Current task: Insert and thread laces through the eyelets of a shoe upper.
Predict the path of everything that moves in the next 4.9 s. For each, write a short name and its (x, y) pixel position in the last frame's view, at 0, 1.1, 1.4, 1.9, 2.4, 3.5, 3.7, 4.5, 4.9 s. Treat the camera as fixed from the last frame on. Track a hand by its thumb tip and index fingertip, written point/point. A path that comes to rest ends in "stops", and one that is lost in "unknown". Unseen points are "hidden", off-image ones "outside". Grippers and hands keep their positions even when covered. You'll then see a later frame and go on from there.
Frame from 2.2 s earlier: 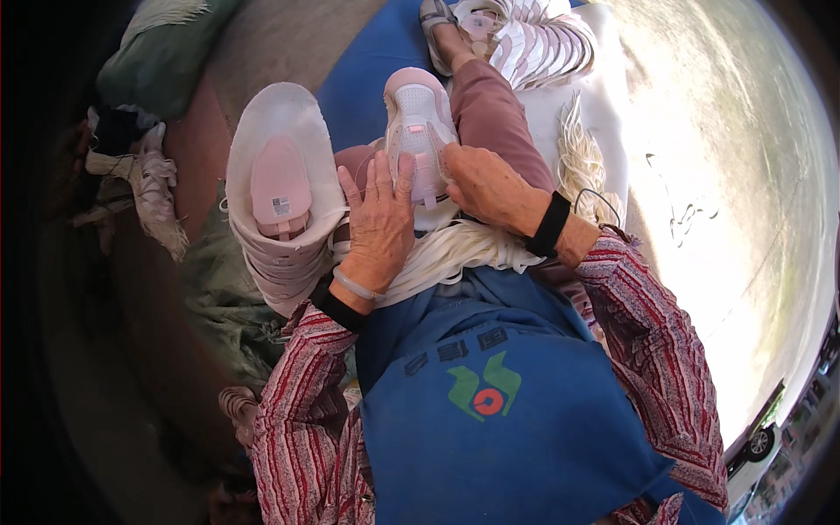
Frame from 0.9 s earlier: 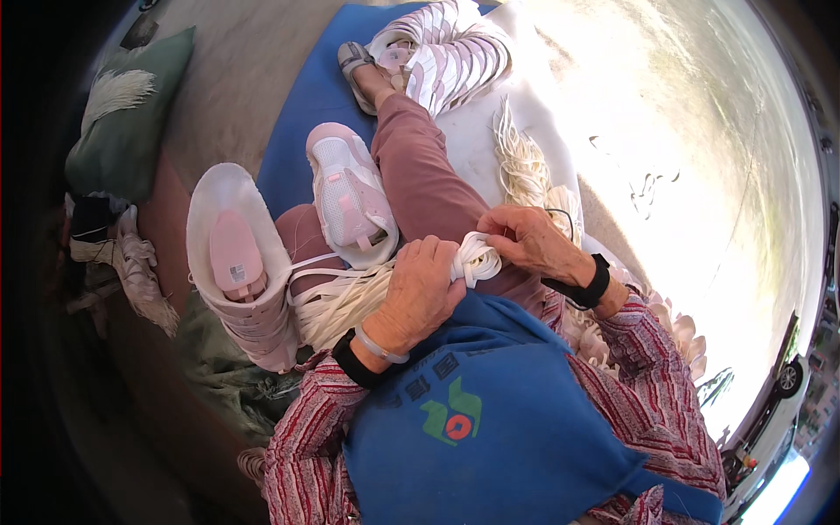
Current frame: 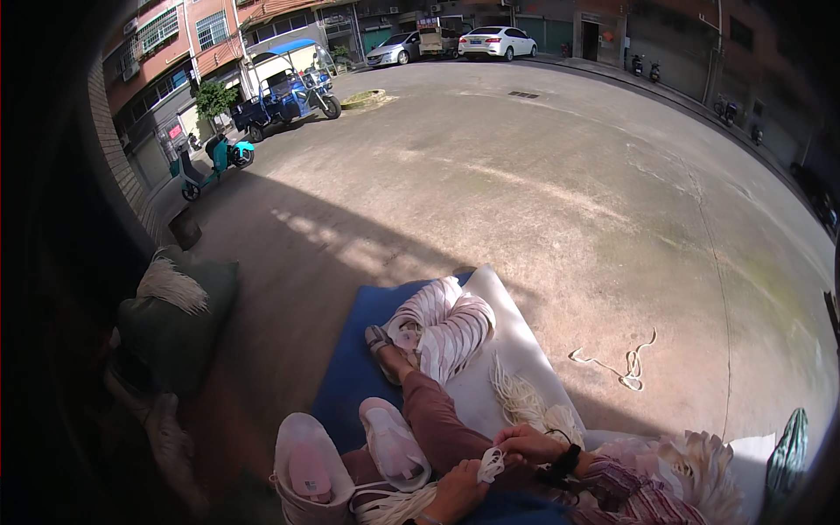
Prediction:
single flat white shoelace: hidden (622, 350) (561, 380) (381, 436) (401, 464) (408, 463) (397, 476) (406, 486) (401, 491)
left hand: (491, 482)/(480, 468) (495, 481)/(487, 465) (465, 485)/(455, 451) (410, 473)/(412, 444) (333, 454)/(351, 459) (280, 479)/(294, 479) (338, 474)/(339, 477) (348, 513)/(351, 514) (344, 503)/(339, 495)
right hand: (500, 448)/(496, 450) (682, 285)/(677, 281) (598, 302)/(591, 302) (417, 448)/(411, 450) (413, 477)/(407, 474) (497, 362)/(493, 358) (425, 452)/(423, 447) (456, 445)/(442, 442) (456, 450)/(452, 451)

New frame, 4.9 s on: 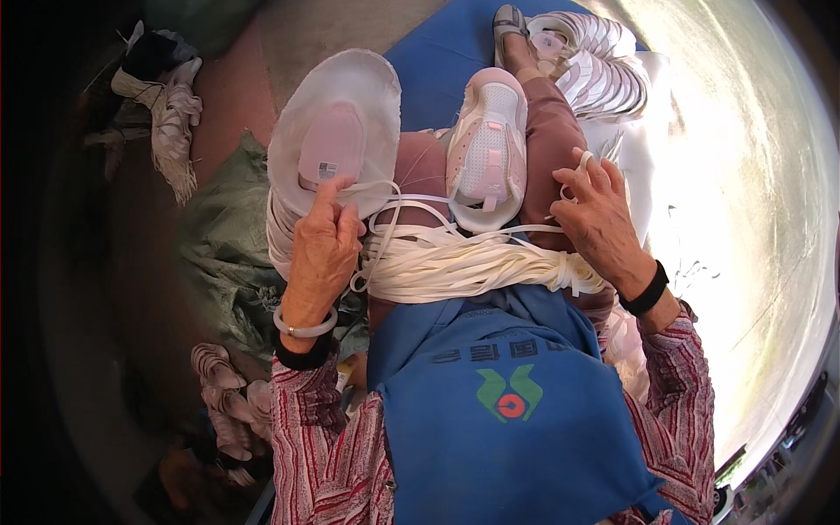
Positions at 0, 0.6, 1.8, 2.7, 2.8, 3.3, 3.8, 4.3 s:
single flat white shoelace: (459, 231) (475, 229) (483, 229) stops
left hand: (358, 215)/(356, 198) (394, 159)/(401, 156) (486, 127)/(485, 120) (484, 132)/(480, 126) (485, 132)/(481, 125) (483, 130)/(482, 124) (480, 134)/(477, 120) (466, 141)/(460, 127)
right hand: (566, 216)/(561, 213) (531, 141)/(528, 136) (508, 133)/(506, 129) (508, 136)/(508, 135) (507, 137)/(509, 136) (504, 137)/(505, 135) (497, 134)/(498, 132) (493, 133)/(489, 120)

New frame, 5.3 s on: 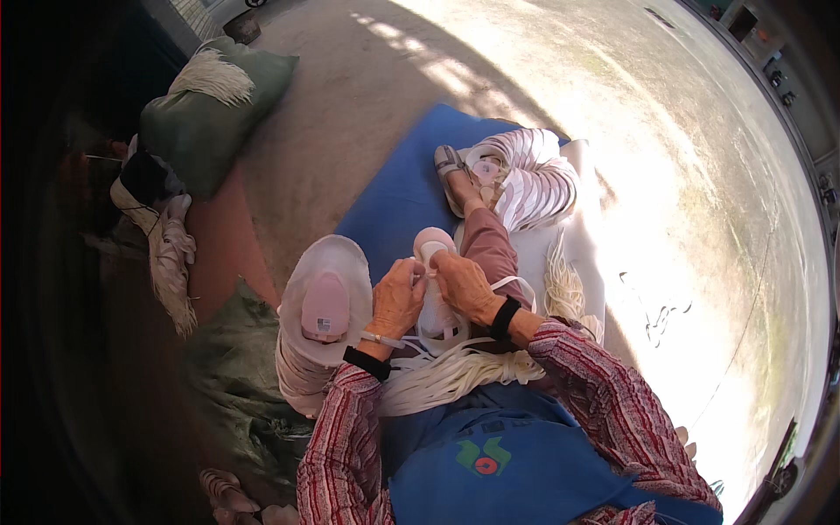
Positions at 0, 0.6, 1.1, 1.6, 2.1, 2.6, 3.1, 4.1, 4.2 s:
single flat white shoelace: (466, 341) (506, 282) (504, 285) (470, 269) (472, 273) (468, 277) (467, 279) (428, 281) (426, 286)
left hand: (424, 278)/(420, 270) (421, 273)/(420, 272) (411, 291)/(404, 290) (400, 293)/(402, 285) (413, 328)/(414, 317) (413, 328)/(416, 327) (423, 324)/(427, 329) (424, 300)/(436, 296) (425, 300)/(436, 296)
right hand: (440, 272)/(437, 263) (434, 273)/(429, 266) (422, 292)/(413, 286) (410, 362)/(409, 366) (424, 323)/(417, 328) (427, 330)/(423, 334) (431, 317)/(426, 322) (434, 291)/(425, 290) (435, 292)/(426, 290)

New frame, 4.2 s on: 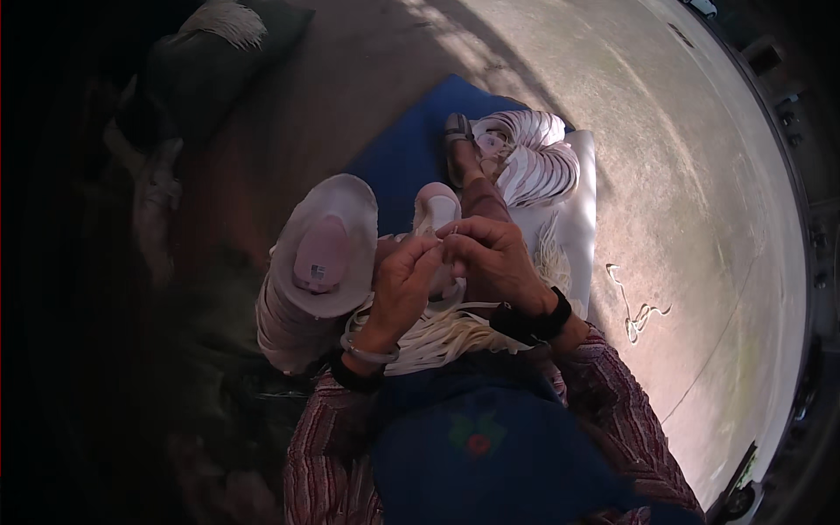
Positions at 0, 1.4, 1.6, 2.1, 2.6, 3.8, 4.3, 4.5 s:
single flat white shoelace: (438, 235) (272, 306) (253, 285) (275, 315) (440, 260) (436, 233) (432, 235) (428, 236)
right hand: (450, 240)/(439, 239) (461, 246)/(459, 233) (459, 246)/(460, 232) (457, 263)/(460, 250) (453, 275)/(444, 245) (498, 238)/(484, 227) (461, 240)/(463, 244) (456, 240)/(461, 244)

